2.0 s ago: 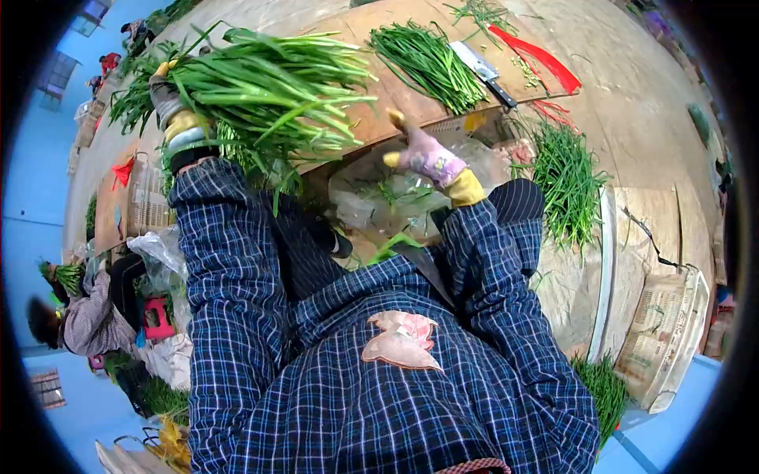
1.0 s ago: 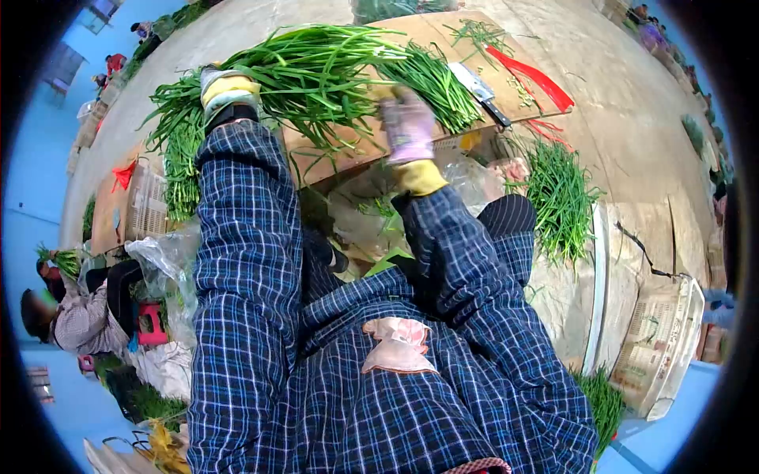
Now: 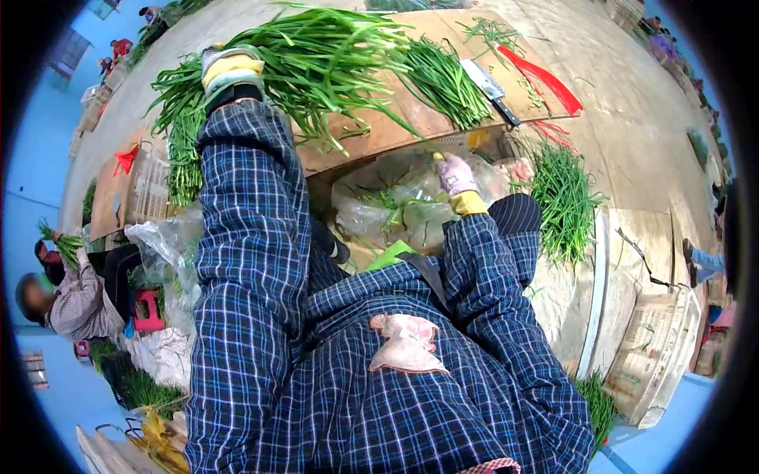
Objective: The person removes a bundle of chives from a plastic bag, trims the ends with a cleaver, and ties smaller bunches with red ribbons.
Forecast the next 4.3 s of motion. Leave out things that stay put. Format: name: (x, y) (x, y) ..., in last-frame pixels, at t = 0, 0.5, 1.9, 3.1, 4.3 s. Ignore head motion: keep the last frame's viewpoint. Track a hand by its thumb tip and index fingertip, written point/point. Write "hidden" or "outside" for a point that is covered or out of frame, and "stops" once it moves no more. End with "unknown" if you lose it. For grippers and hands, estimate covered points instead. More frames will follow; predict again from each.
large bunch of chives: (306, 65) (309, 39) (301, 52) (258, 99) (220, 76)
left hand: (244, 56)/(237, 61) (248, 41)/(239, 40) (199, 38)/(216, 30) (171, 94)/(174, 64) (136, 91)/(152, 80)
right hand: (431, 157)/(436, 158) (329, 149)/(326, 122) (421, 154)/(427, 149) (401, 147)/(397, 141) (338, 127)/(335, 126)

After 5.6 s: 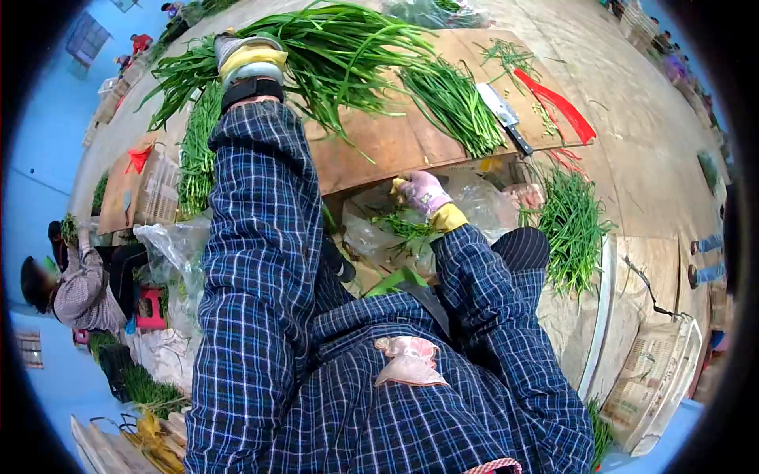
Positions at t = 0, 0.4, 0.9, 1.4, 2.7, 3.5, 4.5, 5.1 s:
large bunch of chives: (318, 57) (330, 39) (328, 46) (299, 96) (374, 117) (358, 119) (351, 109) (348, 106)
left hand: (267, 37)/(266, 47) (259, 34)/(249, 41) (230, 18)/(251, 19) (206, 59)/(230, 29) (351, 52)/(324, 63) (351, 153)/(333, 144) (316, 115)/(288, 109) (378, 117)/(363, 91)
right hand: (390, 177)/(390, 180) (358, 144)/(356, 131) (395, 177)/(394, 181) (424, 107)/(418, 103) (399, 131)/(413, 122) (384, 141)/(407, 115) (385, 49)/(388, 51) (389, 15)/(383, 27)

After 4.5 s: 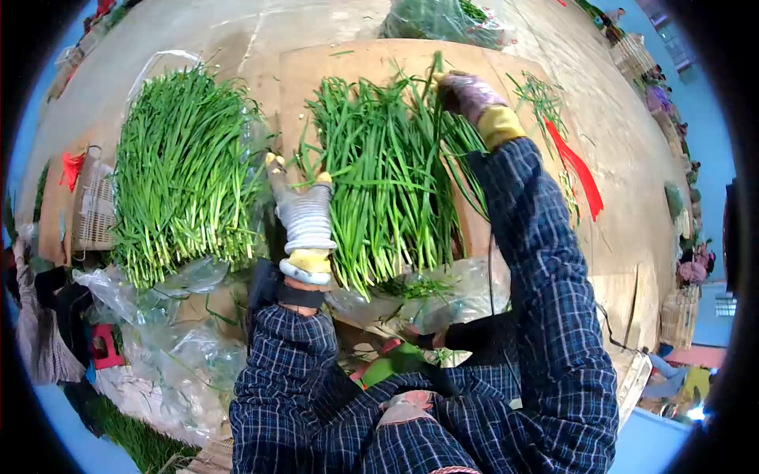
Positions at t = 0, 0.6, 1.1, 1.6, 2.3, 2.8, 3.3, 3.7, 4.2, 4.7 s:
large bunch of chives: (379, 172) (377, 167) (375, 158) (371, 154) (381, 161) (372, 163) (374, 157) (376, 174) stops
few chive stalks: hidden hidden hidden hidden hidden (438, 187) (467, 205) (446, 215) (438, 222) (440, 204)
left hand: (324, 174)/(277, 153) (441, 222)/(429, 179) (446, 206)/(440, 180) (417, 187)/(416, 172) (414, 216)/(414, 188) (415, 224)/(418, 202) (411, 220)/(414, 196) (458, 263)/(446, 275) (440, 236)/(439, 242) (457, 254)/(450, 246)
right hand: (432, 79)/(433, 82) (553, 110)/(521, 110) (539, 166)/(540, 127) (437, 241)/(449, 227) (466, 227)/(466, 218) (459, 242)/(469, 218) (529, 261)/(521, 257) (490, 286)/(481, 283) (452, 364)/(449, 352) (443, 281)/(436, 273)

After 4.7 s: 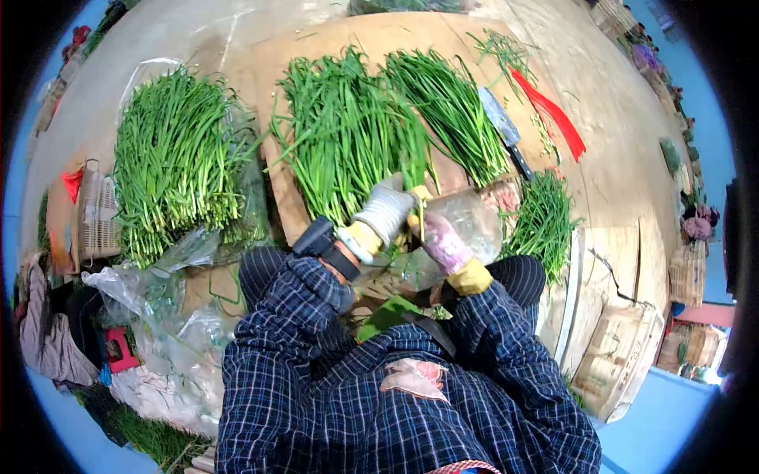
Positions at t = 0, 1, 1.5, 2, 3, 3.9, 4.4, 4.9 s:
large bunch of chives: (344, 130) (344, 130) (344, 130) (342, 124) (349, 131) (348, 116) (341, 104) (336, 111)
few chive stalks: (410, 154) (435, 171) (426, 148) stops
left hand: (422, 188)/(417, 184) (422, 221)/(422, 199) unknown
right hand: (415, 219)/(410, 214) outside/(394, 1) unknown

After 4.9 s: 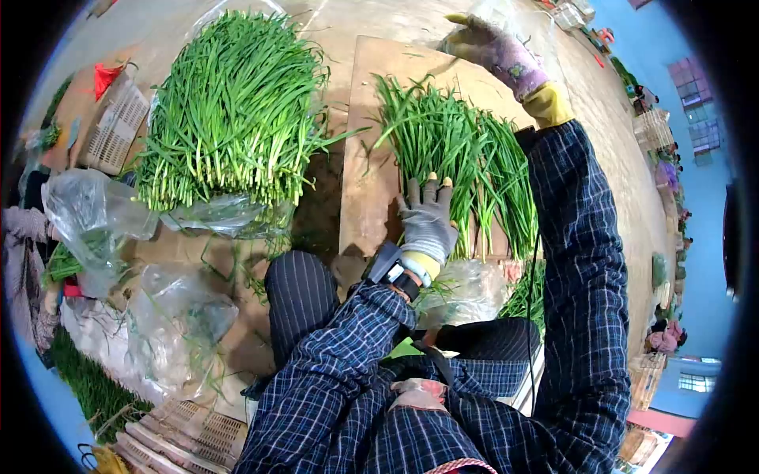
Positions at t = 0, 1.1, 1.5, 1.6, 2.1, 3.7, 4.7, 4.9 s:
large bunch of chives: (429, 145) (430, 140) (419, 150) (421, 149) (437, 149) hidden (455, 189) (455, 189)
left hand: (452, 220)/(445, 179) (456, 220)/(452, 183) (451, 222)/(440, 195) (453, 221)/(444, 191) (451, 225)/(452, 186) unknown
right hand: (462, 39)/(452, 29) (460, 151)/(450, 142) (393, 100)/(386, 97) (394, 96)/(389, 92) (440, 51)/(438, 41) unknown

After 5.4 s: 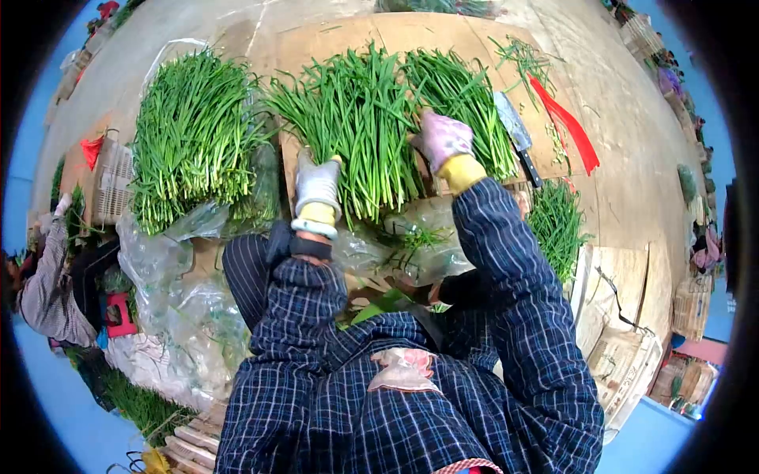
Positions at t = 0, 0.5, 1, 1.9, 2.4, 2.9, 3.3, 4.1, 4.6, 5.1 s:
large bunch of chives: (356, 130) (359, 127) (352, 130) (328, 133) (329, 134) (352, 81) (446, 70) (428, 118) (419, 124) (436, 96)
left hand: (334, 149)/(309, 144) (362, 167)/(308, 143) (333, 144)/(304, 146) (323, 141)/(329, 144) (331, 133)/(340, 134) (365, 148)/(351, 114) (446, 81)/(438, 79) (415, 127)/(403, 128) (410, 120)/(412, 130) (434, 111)/(429, 86)
right hand: (416, 137)/(427, 126) (428, 277)/(429, 268) (383, 141)/(414, 140) (349, 157)/(377, 142) (337, 146)/(337, 149) (369, 130)/(357, 110) (440, 114)/(454, 81) (443, 162)/(462, 142) (426, 132)/(421, 144) (442, 118)/(441, 90)

